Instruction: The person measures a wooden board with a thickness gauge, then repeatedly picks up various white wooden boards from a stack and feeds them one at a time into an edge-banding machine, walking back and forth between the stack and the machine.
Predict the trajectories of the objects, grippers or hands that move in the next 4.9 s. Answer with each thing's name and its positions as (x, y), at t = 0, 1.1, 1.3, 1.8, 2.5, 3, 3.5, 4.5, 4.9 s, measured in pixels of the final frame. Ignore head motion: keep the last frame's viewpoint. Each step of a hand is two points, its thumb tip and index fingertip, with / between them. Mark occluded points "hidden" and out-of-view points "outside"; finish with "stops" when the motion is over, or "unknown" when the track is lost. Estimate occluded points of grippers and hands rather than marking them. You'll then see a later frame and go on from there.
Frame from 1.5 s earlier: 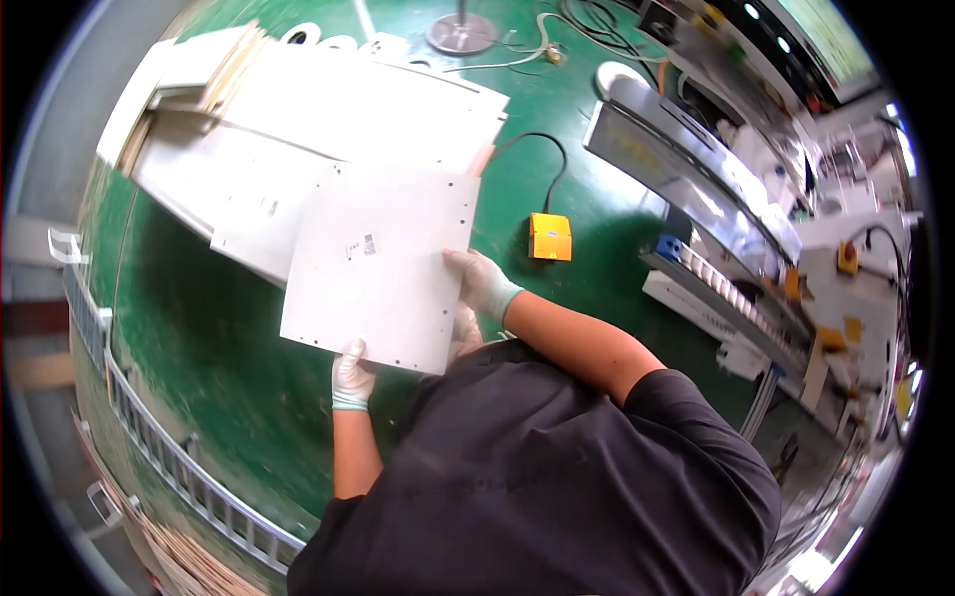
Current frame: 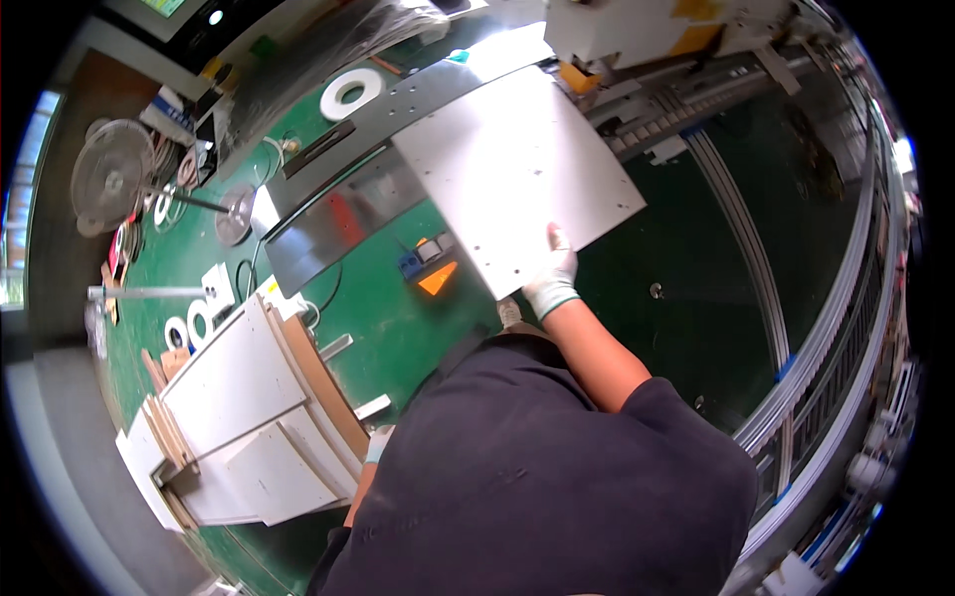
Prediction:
white drilled square board: (519, 179) (308, 522) (308, 522) (308, 522) (308, 522) (308, 522) (308, 522) hidden hidden
white drilled rectangular board: (279, 474) (295, 462) (297, 468) (331, 463) (479, 288) (539, 211) (597, 185) (684, 158) hidden
plain white labeled board: (218, 489) (218, 489) (218, 489) (218, 489) (218, 489) (218, 489) (218, 489) (218, 489) (302, 447)
left hand: (388, 427)/(387, 434) (340, 490)/(345, 480) (348, 485)/(353, 484) (358, 487)/(360, 472) (401, 303)/(407, 298) (429, 233)/(427, 233) (491, 175)/(497, 189) (333, 420)/(318, 436) (322, 489)/(319, 510)
right hand: (556, 222)/(536, 213) (466, 269)/(455, 279) (342, 422)/(351, 419) (336, 427)/(347, 414) (571, 352)/(557, 361) (568, 286)/(566, 283) (615, 259)/(612, 257) (537, 186)/(543, 167) (387, 315)/(382, 302)

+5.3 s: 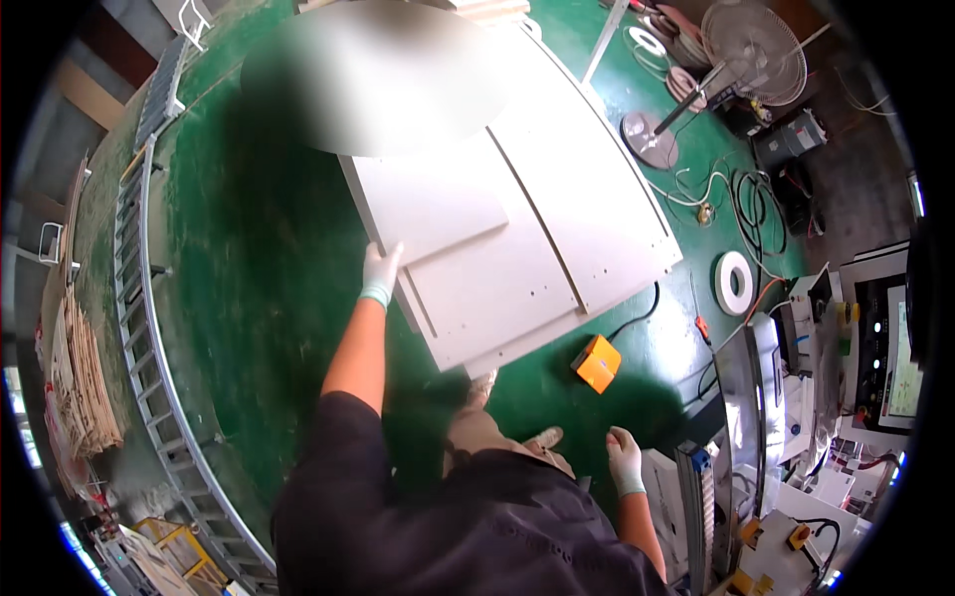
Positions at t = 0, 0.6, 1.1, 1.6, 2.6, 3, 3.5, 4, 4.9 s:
plain white labeled board: (425, 188) (435, 188) (462, 250) (612, 352) (730, 527) (732, 556) (714, 593) hidden hidden
left hand: (407, 246)/(396, 241) (410, 244)/(391, 238) (420, 313)/(419, 311) (506, 365)/(497, 370) (702, 474)/(712, 458) (696, 478)/(698, 466) (736, 481)/(743, 456) unknown
right hand: (612, 437)/(613, 430) (555, 307)/(556, 290) (531, 301)/(535, 293) (605, 428)/(609, 422) (677, 533)/(682, 513) (676, 579)/(685, 564) (659, 586)/(663, 575) (469, 307)/(477, 275) (426, 137)/(447, 125)

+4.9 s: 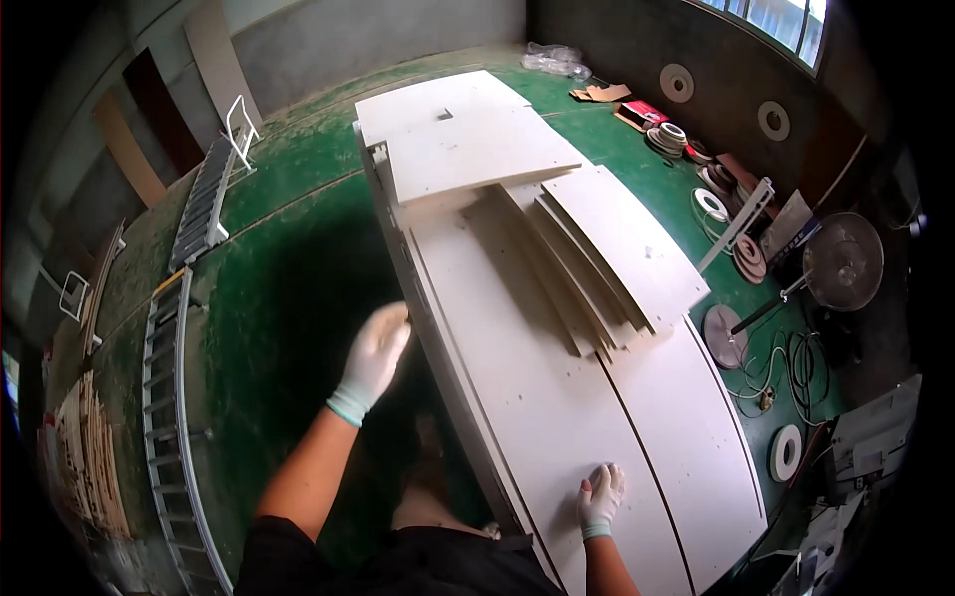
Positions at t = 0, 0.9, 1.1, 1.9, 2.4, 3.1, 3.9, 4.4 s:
large white board: (477, 152) (456, 157) (439, 174) (427, 188) (556, 392) (588, 508) (562, 447) (562, 447)
narrow white drilled board: (624, 243) (624, 243) (624, 243) (624, 243) (624, 243) (624, 243) (610, 243) (572, 297)
left hand: (405, 331)/(402, 308) (392, 220)/(397, 226) (356, 234)/(367, 243) (322, 203)/(339, 216) (481, 304)/(468, 315) (537, 454)/(519, 439) (563, 211)/(563, 205) (512, 236)/(516, 248)
right hand: (587, 484)/(607, 468) (497, 232)/(504, 239) (539, 231)/(535, 238) (458, 224)/(466, 229) (516, 525)/(515, 507) outside (661, 335)/(668, 339) (605, 401)/(604, 401)

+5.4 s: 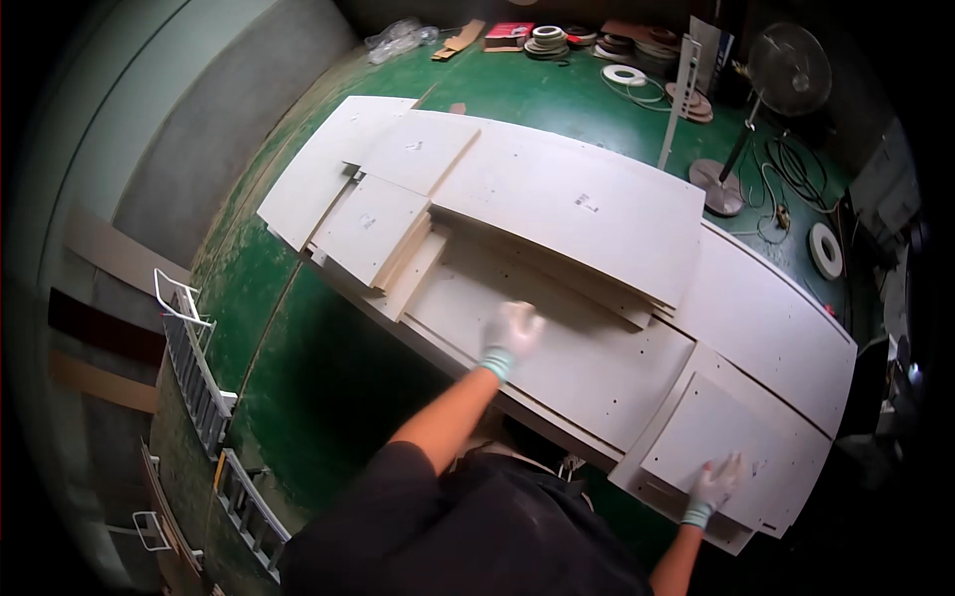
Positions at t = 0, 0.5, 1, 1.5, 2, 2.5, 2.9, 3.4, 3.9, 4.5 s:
bundle of small white boards: (373, 232) (373, 232) (371, 243) (377, 275) (376, 283) (387, 299) (501, 355) (722, 467) (738, 454) (778, 466)
left hand: (539, 320)/(529, 306) (342, 223)/(333, 230) (341, 255)/(341, 256) (335, 288)/(356, 303) (329, 310)/(353, 321) (325, 305)/(348, 313) (436, 289)/(456, 305) (645, 398)/(637, 408) (663, 406)/(659, 409) (705, 442)/(700, 437)
right hand: (714, 468)/(738, 454) (476, 340)/(489, 334) (444, 282)/(455, 287) (451, 304)/(452, 314) (447, 291)/(452, 302) (444, 301)/(443, 317) (573, 420)/(568, 417) (747, 504)/(739, 494) (726, 553)/(707, 545) (774, 525)/(763, 512)

